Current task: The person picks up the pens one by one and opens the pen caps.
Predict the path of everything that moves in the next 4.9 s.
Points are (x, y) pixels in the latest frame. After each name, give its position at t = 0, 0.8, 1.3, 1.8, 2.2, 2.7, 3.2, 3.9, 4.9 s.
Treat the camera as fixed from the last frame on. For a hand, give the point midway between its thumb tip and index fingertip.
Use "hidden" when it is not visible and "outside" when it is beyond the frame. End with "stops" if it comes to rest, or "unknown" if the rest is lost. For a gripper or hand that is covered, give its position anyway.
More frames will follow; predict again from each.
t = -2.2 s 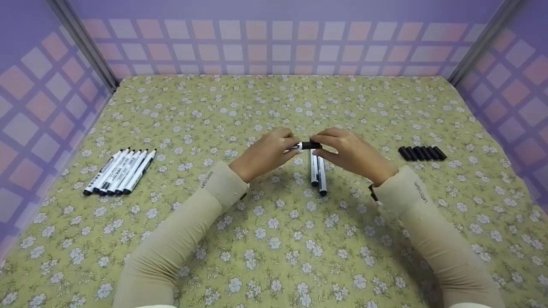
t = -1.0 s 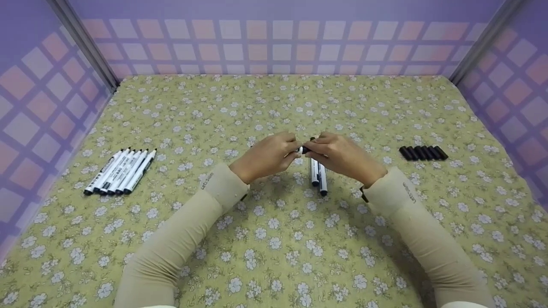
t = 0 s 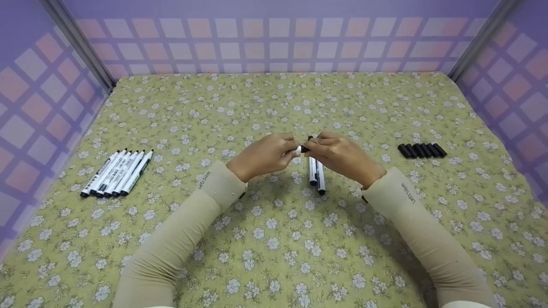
white marker pen: (296, 149) (291, 148) (276, 145) (254, 140) (233, 138) (202, 138) (178, 149) (158, 161) (149, 163)
black pen cap: (306, 149) (310, 146) (313, 145) (317, 145) (319, 145) (320, 147) stops
left hand: (298, 149) (290, 149) (277, 145) (259, 137) (239, 133) (209, 132) (185, 135) (164, 143) (153, 153)
right hand: (302, 147) (307, 146) (309, 145) (313, 145) (313, 145) (314, 147) (315, 147) (317, 149) (318, 150)

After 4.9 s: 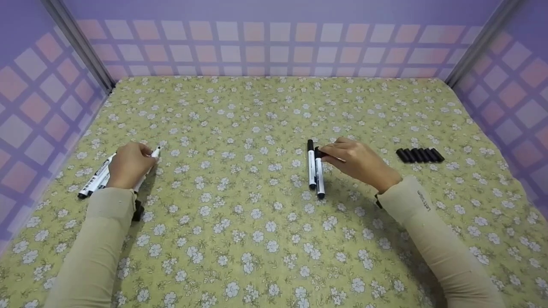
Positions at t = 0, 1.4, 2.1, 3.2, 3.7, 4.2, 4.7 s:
black pen cap: (322, 153) (337, 150) (359, 143) (394, 143) (397, 147) (396, 153) (396, 154)
left hand: (152, 154) (168, 145) (210, 150) (252, 171) (261, 173) (267, 173) (276, 168)
right hand: (318, 154) (331, 150) (352, 141) (386, 143) (389, 149) stops

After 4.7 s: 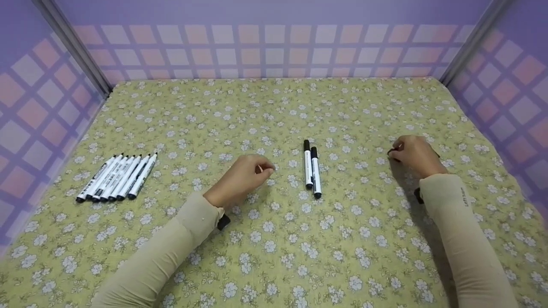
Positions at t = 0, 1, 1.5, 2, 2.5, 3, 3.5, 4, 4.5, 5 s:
white marker pen: (308, 169) (308, 169) (309, 169) (308, 168) (303, 168) (295, 164) (296, 148) (291, 139) (288, 139) (288, 144)
black pen cap: (307, 145) (307, 145) (308, 145) (308, 145) (309, 146) (307, 142) (312, 142) (310, 134) (309, 137) (309, 142)
left hand: (272, 168) (299, 148) (308, 154) (305, 159) (304, 160) (294, 153) (297, 148) (294, 137) (291, 137) (290, 141)
right hand: (386, 150) (386, 144) (384, 144) (384, 144) (383, 144) (376, 142) (362, 138) (345, 140) (326, 138) (307, 144)

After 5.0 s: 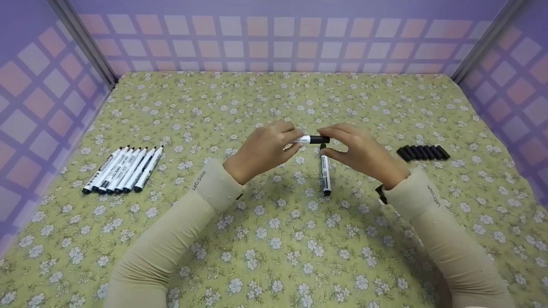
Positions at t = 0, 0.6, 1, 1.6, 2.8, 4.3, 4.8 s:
white marker pen: (297, 140) (303, 147) (302, 149) (300, 153) (300, 151) (225, 140) (189, 148)
black pen cap: (319, 139) (318, 146) (315, 149) (312, 152) (317, 150) (325, 151) (326, 152)
left hand: (299, 137) (302, 145) (300, 148) (298, 152) (297, 152) (230, 140) (194, 148)
right hand: (316, 141) (312, 146) (309, 149) (308, 153) (312, 150) (320, 150) (320, 151)

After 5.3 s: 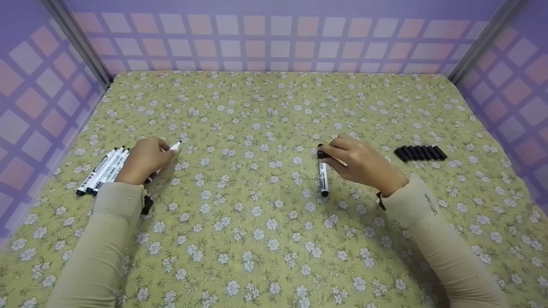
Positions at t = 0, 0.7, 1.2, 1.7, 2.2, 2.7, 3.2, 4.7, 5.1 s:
white marker pen: (167, 157) (157, 164) (161, 159) (159, 165) (159, 164) (157, 166) stops
black pen cap: (323, 154) (322, 156) (323, 157) (336, 154) (344, 151) (362, 143) (379, 138) (393, 151) (393, 151)
left hand: (172, 151) (155, 158) (160, 159) (160, 157) (160, 157) (174, 144) (216, 143) (257, 159) (262, 158)
right hand: (318, 155) (317, 156) (318, 157) (330, 154) (338, 151) (355, 143) (373, 138) (386, 149) (385, 148)

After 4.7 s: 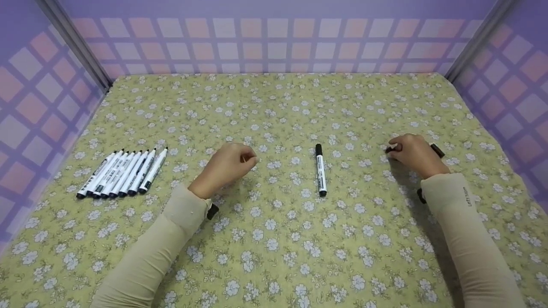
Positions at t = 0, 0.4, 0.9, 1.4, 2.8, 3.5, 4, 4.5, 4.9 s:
white marker pen: (321, 175) (321, 175) (321, 175) (321, 175) (315, 173) (314, 155) (303, 150) (297, 151) (295, 155)
black pen cap: (319, 150) (319, 150) (319, 150) (319, 150) (326, 150) (330, 152) (320, 149) (312, 151) (308, 154)
left hand: (255, 160) (260, 158) (281, 152) (307, 151) (318, 161) (317, 154) (307, 147) (300, 148) (299, 152)
right hand: (383, 147) (383, 147) (383, 141) (375, 137) (364, 134) (347, 138) (316, 148) (303, 151) (303, 154)

